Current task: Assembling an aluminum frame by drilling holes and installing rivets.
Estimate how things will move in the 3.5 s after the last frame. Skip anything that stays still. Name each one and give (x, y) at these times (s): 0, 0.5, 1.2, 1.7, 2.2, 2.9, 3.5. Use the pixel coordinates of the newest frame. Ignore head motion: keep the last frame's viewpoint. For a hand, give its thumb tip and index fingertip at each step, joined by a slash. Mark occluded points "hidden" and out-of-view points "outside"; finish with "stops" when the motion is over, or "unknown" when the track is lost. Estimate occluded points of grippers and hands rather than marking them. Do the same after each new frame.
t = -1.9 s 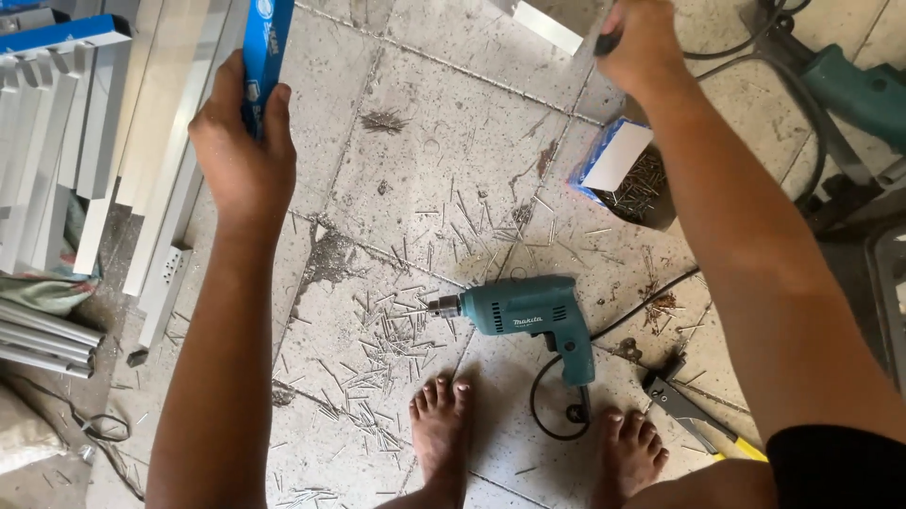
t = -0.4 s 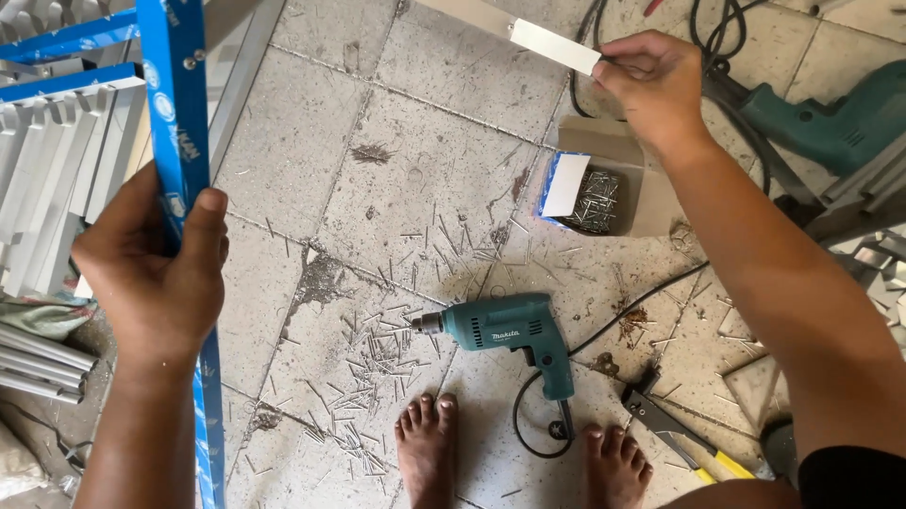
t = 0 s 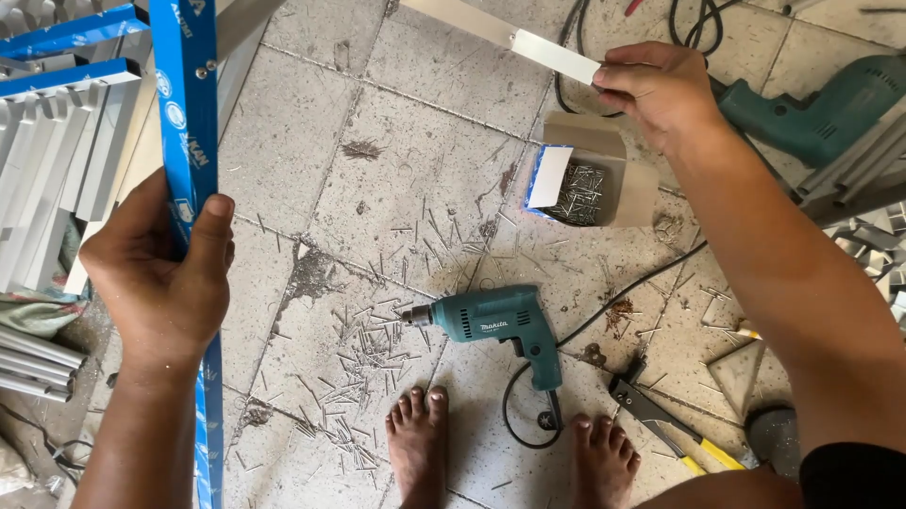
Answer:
blue-wrapped aluminum tube with T-shaped foot: (191, 170) (199, 178) (241, 189) (281, 196) (292, 201) (280, 82) outside
left hand: (223, 195)/(218, 222) (232, 204)/(225, 235) (279, 229)/(280, 246) (309, 224)/(304, 248) (324, 230)/(309, 209) (292, 76)/(286, 77) outside
right hand: (593, 78)/(605, 61) (602, 62)/(610, 45) (731, 10)/(689, 16) (860, 55)/(800, 57) unknown

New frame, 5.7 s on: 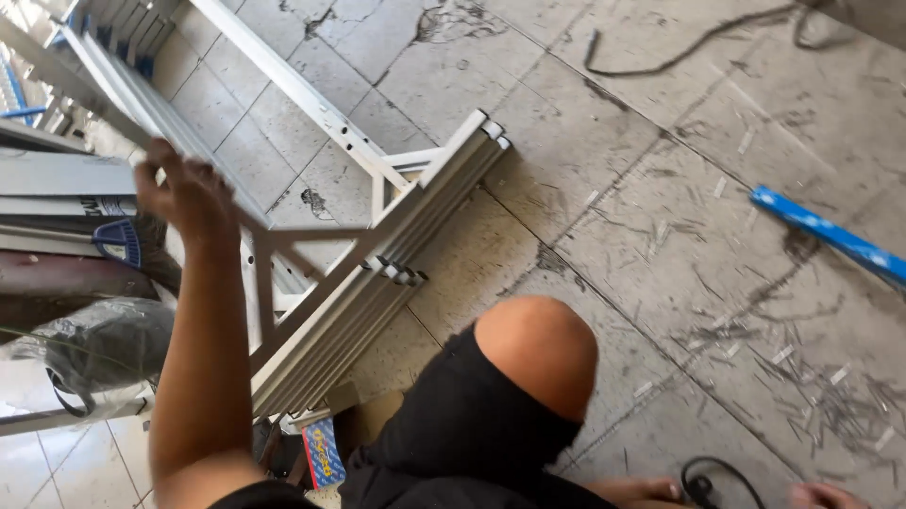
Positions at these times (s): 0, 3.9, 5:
bare aluminum post with T-shaped foot: (163, 153) hidden (711, 110)
right hand: (725, 491)/(728, 477) outside outside

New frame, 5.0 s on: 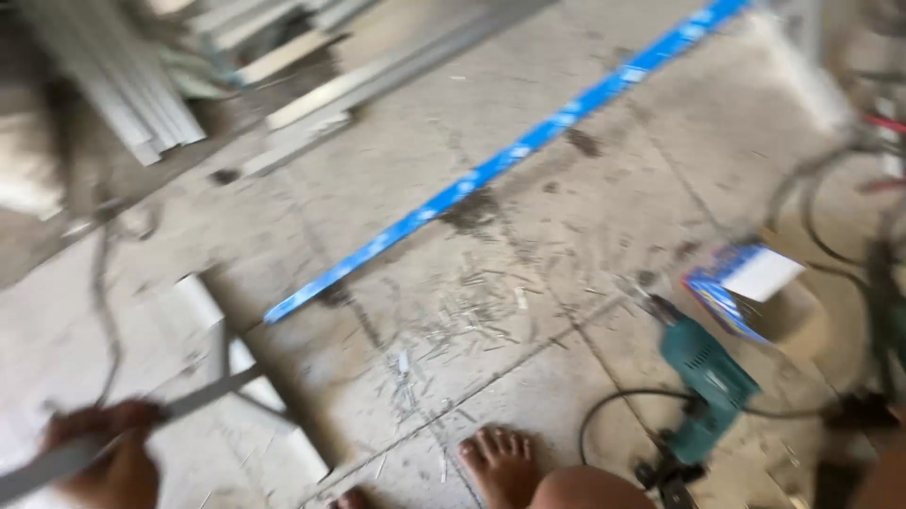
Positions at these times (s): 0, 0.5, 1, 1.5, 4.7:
blue-wrapped aluminum tube with T-shaped foot: (545, 134) (545, 134) (545, 134) (545, 134) (473, 170)
bare aluminum post with T-shaped foot: (78, 455) (31, 465) outside outside outside
short round aluminum brace tube: hidden (655, 178) (115, 482) (164, 421) (223, 417)
left hand: (145, 440)/(113, 449) (112, 413)/(102, 432) (14, 456)/(29, 473) (56, 448)/(68, 463) (223, 467)/(234, 417)
right hand: (601, 341)/(614, 330) (480, 456)/(474, 437) (176, 498)/(132, 495) (182, 418)/(172, 397) (543, 84)/(499, 111)

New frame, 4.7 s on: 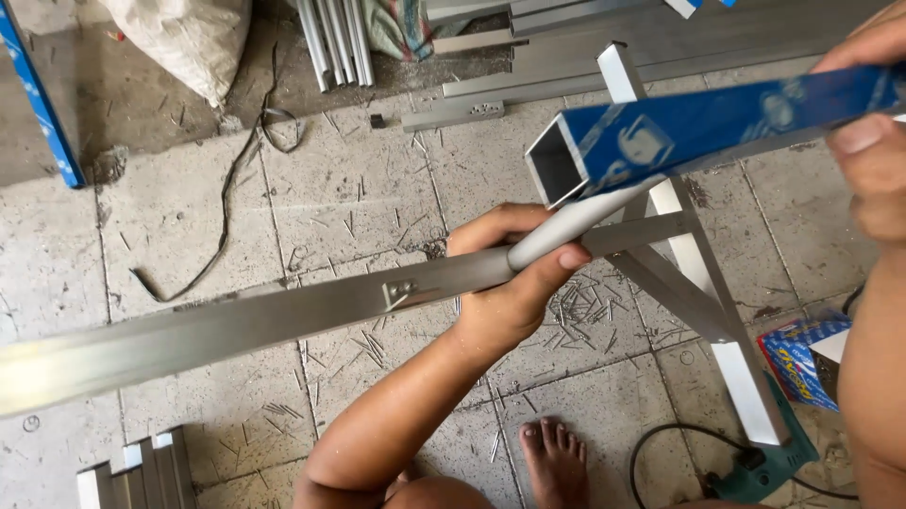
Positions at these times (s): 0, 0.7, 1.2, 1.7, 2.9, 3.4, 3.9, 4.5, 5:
blue-wrapped aluminum tube with T-shaped foot: (793, 110) (811, 122) (742, 158) (665, 189) (614, 213) (603, 214) (631, 202) (663, 193) (679, 198)
bare aluminum post with T-shaped foot: (425, 280) (401, 271) (301, 322) (268, 342) (197, 314) (260, 265) (354, 261) (380, 259) (398, 288)
short round aluminum brace tube: (578, 221) (503, 249) (474, 274) (440, 289) (381, 311) hidden hidden hidden hidden
left hand: (579, 253)/(563, 232) (539, 249)/(507, 245) outside/(87, 312) (35, 432)/(145, 340) (164, 327)/(244, 278) (251, 255)/(303, 245) (273, 282)/(389, 200) (362, 282)/(476, 255) (471, 268)/(462, 302)
right hand: (884, 58)/(801, 83) (530, 248)/(513, 167) (499, 273)/(512, 221) (457, 286)/(456, 242) (409, 304)/(424, 276) (402, 290)/(424, 273) (439, 291)/(450, 260) (489, 273)/(498, 240) (484, 298)/(514, 263)

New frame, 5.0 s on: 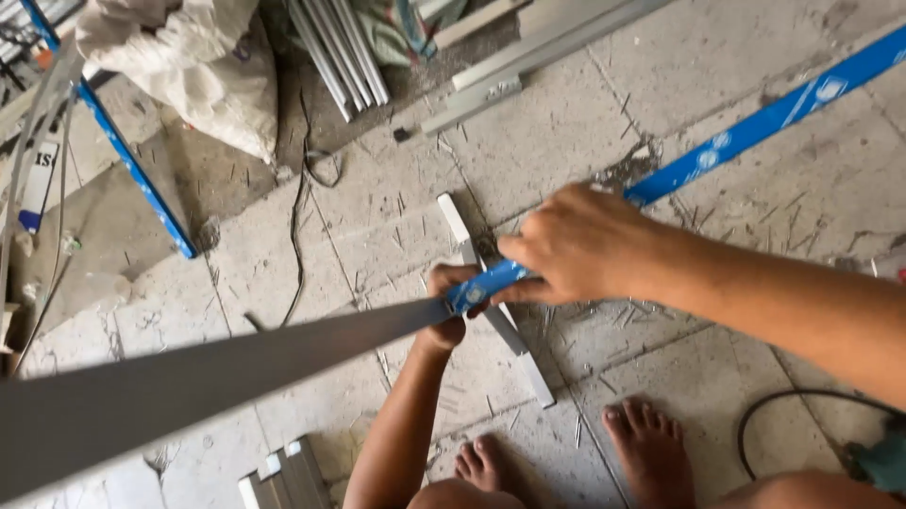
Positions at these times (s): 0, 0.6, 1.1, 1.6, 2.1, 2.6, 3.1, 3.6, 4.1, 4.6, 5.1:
blue-wrapped aluminum tube with T-shaped foot: (715, 153) (723, 150) (732, 146) (737, 136) (735, 135) (711, 158) (708, 162) (703, 170) (702, 177) (713, 148) (718, 153)
bare aluminum post with T-shaped foot: (418, 314) (431, 313) (448, 303) (458, 293) (461, 288) (460, 286) (457, 282) (458, 283) (460, 279) (466, 281) (475, 284)
left hand: (479, 285)/(487, 312) (417, 313)/(519, 279) (498, 275)/(538, 263) (517, 306)/(539, 250) (437, 282)/(547, 260) (464, 277)/(521, 276) (502, 285)/(539, 245) (457, 290)/(543, 236) (441, 274)/(520, 237) (455, 273)/(526, 262) (457, 300)/(534, 254)
right hand: (500, 310)/(534, 263) (505, 304)/(555, 257) (519, 302)/(570, 257) (532, 295)/(581, 243) (522, 282)/(528, 224) (497, 290)/(505, 284) (498, 285)/(497, 286) (507, 287)/(511, 299) (508, 278)/(509, 287) (513, 278)/(510, 271) (519, 272)/(526, 271)

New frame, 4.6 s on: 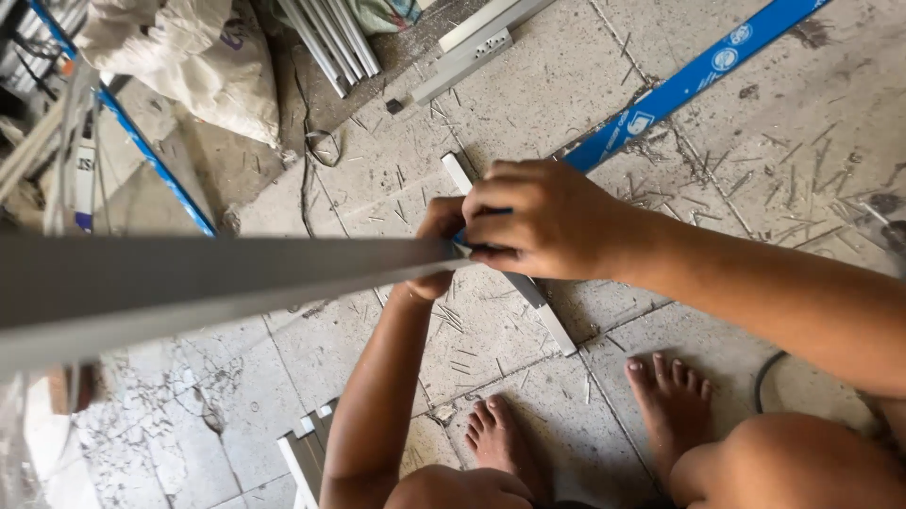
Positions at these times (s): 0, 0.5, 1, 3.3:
blue-wrapped aluminum tube with T-shaped foot: (672, 93) (674, 95) (706, 72) (658, 86)
bare aluminum post with T-shaped foot: (428, 256) (432, 259) (442, 251) (506, 249)
left hand: (408, 250)/(495, 231) (404, 276)/(500, 223) (413, 258)/(509, 210) (467, 269)/(602, 204)
right hand: (476, 249)/(471, 242) (478, 243)/(484, 241) (525, 254)/(532, 155) unknown

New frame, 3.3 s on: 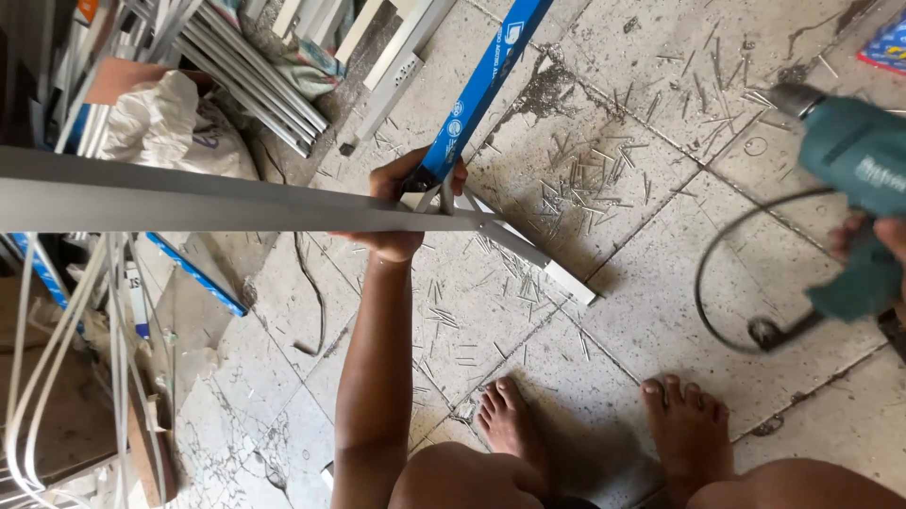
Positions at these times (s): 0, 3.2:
blue-wrapped aluminum tube with T-shaped foot: (507, 49) (457, 68)
bare aluminum post with T-shaped foot: (382, 215) (403, 224)
short round aluminum brace tube: (447, 195) (423, 190)
left hand: (331, 232)/(461, 156) (469, 269)/(468, 244)

